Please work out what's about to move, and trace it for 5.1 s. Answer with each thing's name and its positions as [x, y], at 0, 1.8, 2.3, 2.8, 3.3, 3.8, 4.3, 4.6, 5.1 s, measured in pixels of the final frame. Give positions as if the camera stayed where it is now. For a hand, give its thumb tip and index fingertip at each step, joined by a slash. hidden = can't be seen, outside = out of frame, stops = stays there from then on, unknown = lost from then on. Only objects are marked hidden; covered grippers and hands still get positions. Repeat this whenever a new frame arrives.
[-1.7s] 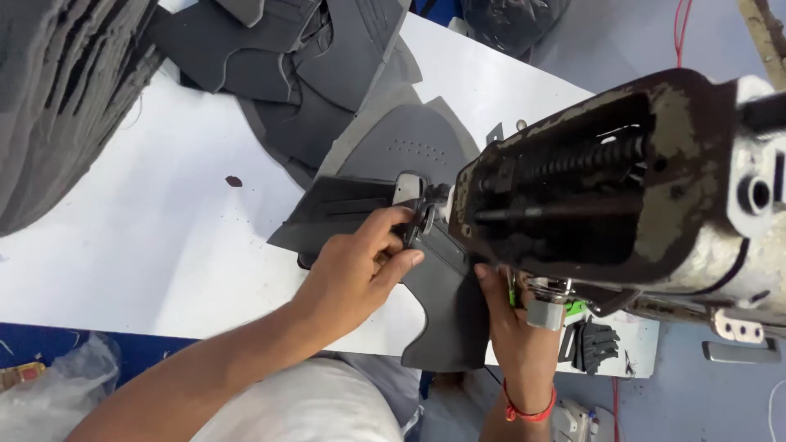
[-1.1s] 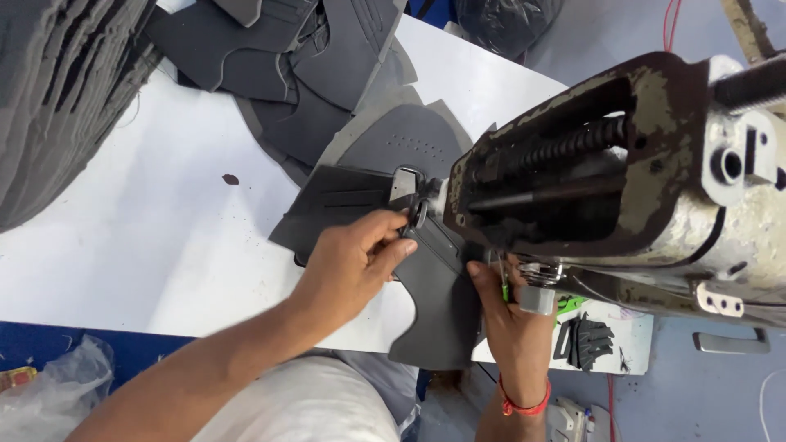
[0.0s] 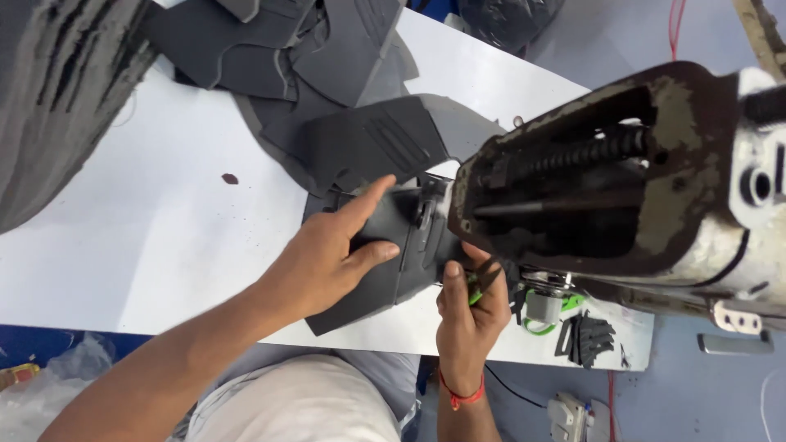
dark grey shoe upper: [381, 203] [424, 140] stops
dark grey shoe upper: [12, 86] hidden hidden [198, 419] [455, 432] [415, 371] [412, 365] stops
green-handled thread snips: [479, 285] hidden hidden hidden [631, 356] [503, 396] [467, 383] [502, 385] [486, 382]
small black slotted trim piece: hidden hidden hidden hidden hidden [446, 349] [423, 349] [418, 353] [420, 355]
right hand: [454, 266]/[464, 244] [432, 195]/[435, 175] [434, 203]/[428, 182] [463, 198]/[467, 195] [587, 340]/[586, 324] [474, 380]/[480, 367] [431, 372]/[437, 351] [479, 364]/[474, 345] [460, 367]/[456, 338]

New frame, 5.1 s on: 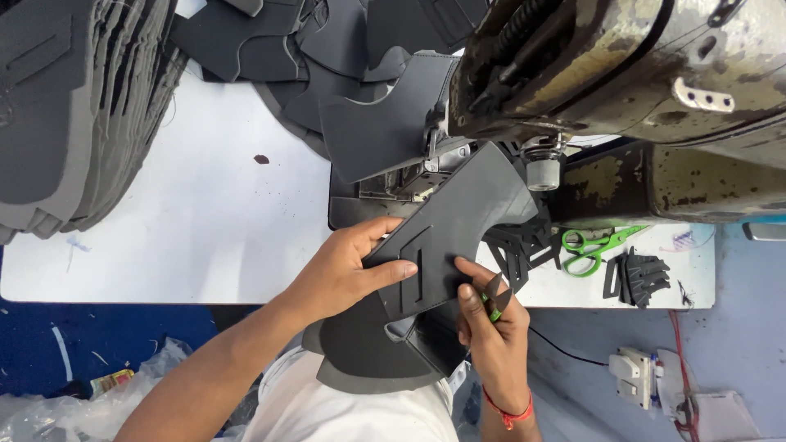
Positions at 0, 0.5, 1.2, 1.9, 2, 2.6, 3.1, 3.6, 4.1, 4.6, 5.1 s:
dark grey shoe upper: [395, 83] [395, 83] [395, 83] [395, 83] [395, 83] [395, 83] [395, 83] [395, 83] [395, 83] [333, 83] [260, 18]
dark grey shoe upper: [415, 285] [415, 283] [394, 247] [387, 227] [386, 222] [387, 208] [387, 180] [412, 155] [412, 152] [420, 168] [395, 151]
green-handled thread snips: [494, 301] [472, 313] [454, 260] [455, 220] [454, 214] [454, 205] [464, 192] [477, 343] [534, 265] [580, 201] [550, 247]
small black slotted trim piece: [415, 268] [421, 274] [404, 228] [398, 196] [397, 181] [397, 165] [405, 140] [385, 121] [393, 117] [386, 157] [386, 157]
left hand: [413, 269]/[422, 235] [415, 275]/[411, 232] [409, 192]/[398, 192] [401, 160]/[392, 134] [411, 171]/[390, 120] [411, 170]/[392, 105] [400, 144]/[405, 96] [394, 144]/[366, 96] [372, 122]/[342, 121] [351, 114]/[353, 129] [285, 153]/[264, 117]
right hand: [464, 288]/[459, 264] [435, 304]/[434, 278] [418, 254]/[418, 227] [418, 213]/[417, 190] [416, 207]/[418, 191] [416, 197]/[439, 179] [430, 179]/[449, 176] [435, 328]/[450, 318] [435, 290]/[449, 268] [555, 201]/[555, 189] [607, 222]/[574, 208]

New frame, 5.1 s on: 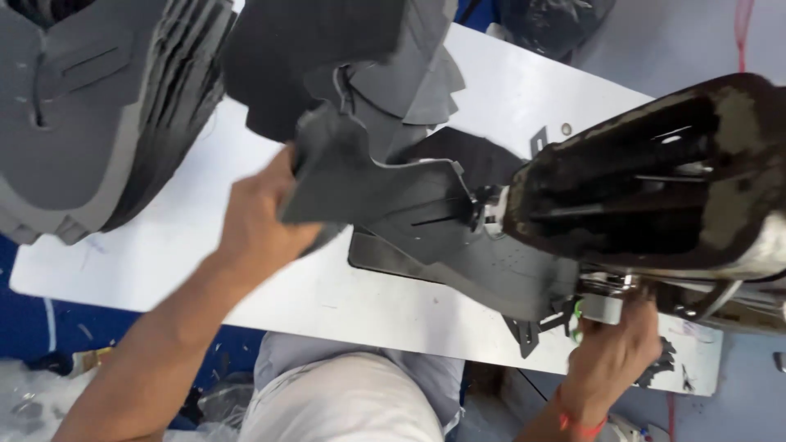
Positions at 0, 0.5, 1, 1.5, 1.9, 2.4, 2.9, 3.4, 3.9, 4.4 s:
dark grey shoe upper: [338, 68] [314, 102] [304, 55] [397, 57] stops
dark grey shoe upper: [448, 215] [439, 226] [441, 221] [447, 229] [446, 222] [457, 191] [449, 171] [425, 237] [433, 257] [441, 242]
green-handled thread snips: [577, 322] hidden hidden hidden [506, 298] [516, 269] [550, 300] [492, 300] [519, 270] [519, 267]
small black slotted trim piece: [430, 217] [430, 217] [430, 217] [432, 221] [436, 238] [451, 209] [448, 224] [445, 239] [459, 240] [462, 222]
left hand: [338, 199]/[323, 161] [328, 216]/[310, 201] [295, 132]/[295, 103] [434, 254]/[419, 189] [443, 270]/[431, 192] [458, 234]/[443, 166] [436, 209]/[406, 227] [448, 228]/[441, 162] [443, 245]/[436, 194] [445, 223]/[443, 175]
right hand: [640, 313]/[606, 287] [365, 261]/[366, 256] [344, 292]/[339, 289] [456, 304]/[482, 264] [471, 285]/[491, 255] [488, 247]/[492, 237] [524, 266]/[529, 259] [463, 285]/[483, 246] [491, 254]/[498, 230] [494, 247]/[493, 248]

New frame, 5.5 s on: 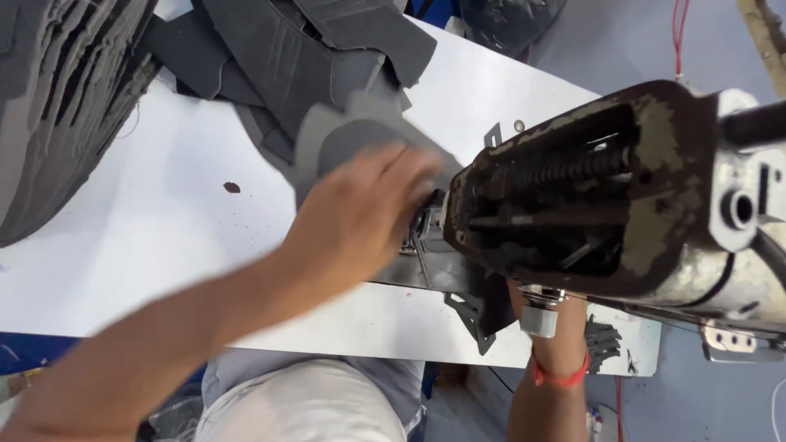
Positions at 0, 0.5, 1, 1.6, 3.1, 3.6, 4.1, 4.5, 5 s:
dark grey shoe upper: [405, 190] [381, 234] [377, 233] [375, 222] [373, 182] stops
dark grey shoe upper: hidden hidden hidden hidden outside outside outside outside [418, 391]
green-handled thread snips: hidden [456, 310] [454, 305] [467, 286] hidden hidden [559, 338] [599, 391] [520, 415]
small black slotted trim piece: hidden [417, 259] [417, 258] [413, 246] [442, 176] stops
small black slotted trim piece: hidden hidden hidden hidden hidden hidden [545, 309] [560, 349] [484, 360]
left hand: [422, 204]/[430, 178] [398, 241]/[397, 229] [402, 229]/[395, 197] [393, 251]/[395, 185] outside outside outside outside [432, 378]/[443, 319]
right hand: [508, 252]/[521, 230] [428, 299]/[442, 259] [421, 295]/[442, 254] [434, 276]/[446, 248] [554, 146]/[542, 127] [550, 205]/[557, 197] [538, 311]/[531, 304] [562, 365]/[573, 360] [483, 394]/[499, 374]

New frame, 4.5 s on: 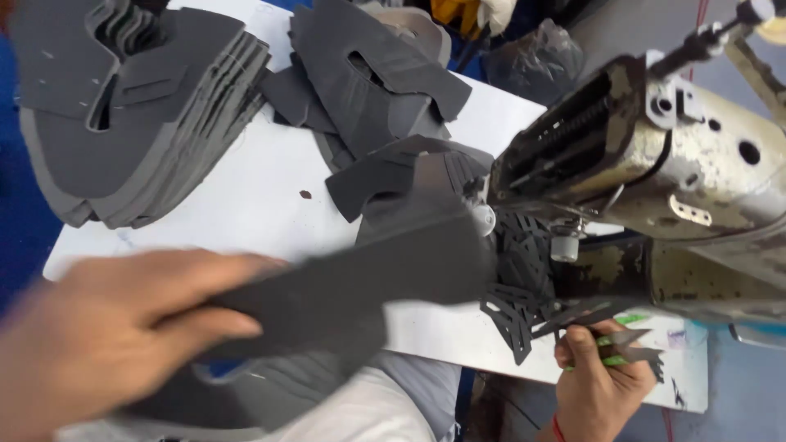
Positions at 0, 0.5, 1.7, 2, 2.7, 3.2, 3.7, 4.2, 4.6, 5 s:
dark grey shoe upper: [319, 319] [455, 338] [447, 329] [449, 334] [433, 298] [423, 276] [427, 269] [429, 253] [429, 245] [437, 218]
green-handled thread snips: [614, 347] [546, 391] [523, 363] [502, 365] [487, 322] [486, 294] [490, 282] [489, 261] [491, 254] [497, 240]
small black slotted trim piece: [577, 314] [509, 342] [456, 313] [455, 320] [442, 293] [438, 269] [437, 259] [442, 231] [442, 218] [450, 200]
left hand: [249, 334]/[272, 271] [468, 320]/[477, 277] [466, 304]/[462, 284] [467, 312]/[459, 283] [455, 258]/[446, 240] [452, 233]/[444, 227] [454, 221]/[441, 217] [463, 224]/[448, 176] [461, 218]/[453, 166] [457, 203]/[463, 147]
right hand: [580, 327]/[589, 324] [510, 371]/[525, 354] [511, 346]/[503, 327] [470, 356]/[472, 330] [449, 317]/[456, 287] [449, 288]/[457, 262] [454, 273]/[459, 252] [456, 251]/[465, 251] [459, 243]/[476, 243] [472, 224]/[482, 230]

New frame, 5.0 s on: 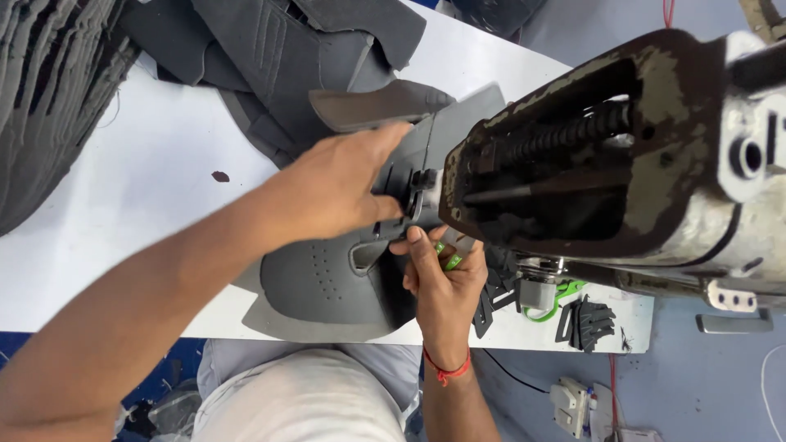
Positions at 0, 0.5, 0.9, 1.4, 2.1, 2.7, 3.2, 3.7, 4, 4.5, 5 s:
dark grey shoe upper: [375, 108] [375, 108] [375, 108] [277, 155] [68, 95] [59, 110] hidden hidden hidden hidden hidden
dark grey shoe upper: [375, 227] [391, 198] [397, 195] [390, 209] [390, 209] [390, 209] [390, 209] [382, 258] [383, 255] [386, 233] [380, 209]
green-handled thread snips: [451, 250] [576, 394] [394, 378] [356, 306] [296, 193] [284, 179] [269, 311] [467, 290] [459, 293] [459, 275] [459, 261]
small black slotted trim piece: hidden hidden hidden hidden [188, 110] [177, 128] hidden hidden hidden hidden hidden
small black slotted trim piece: [393, 194] [369, 180] [374, 171] [375, 187] [375, 187] [375, 187] [375, 187] [383, 230] [380, 243] [392, 215] [395, 185]
left hand: [397, 212]/[401, 131] [381, 213]/[354, 165] [381, 197]/[353, 147] [279, 125]/[262, 99] [263, 192]/[229, 120] [258, 204]/[228, 146] [232, 97]/outside [392, 258]/[380, 198] [396, 266]/[384, 205] [401, 239]/[388, 169] [392, 168]/[374, 145]
right hand: [419, 232]/[432, 237] [541, 341]/[558, 345] [361, 374]/[363, 363] [379, 323]/[365, 314] [306, 213]/[303, 232] [297, 186]/[266, 203] [235, 325]/[247, 281] [442, 274]/[467, 240] [425, 280]/[454, 243] [424, 263]/[446, 231] [430, 247]/[438, 248]

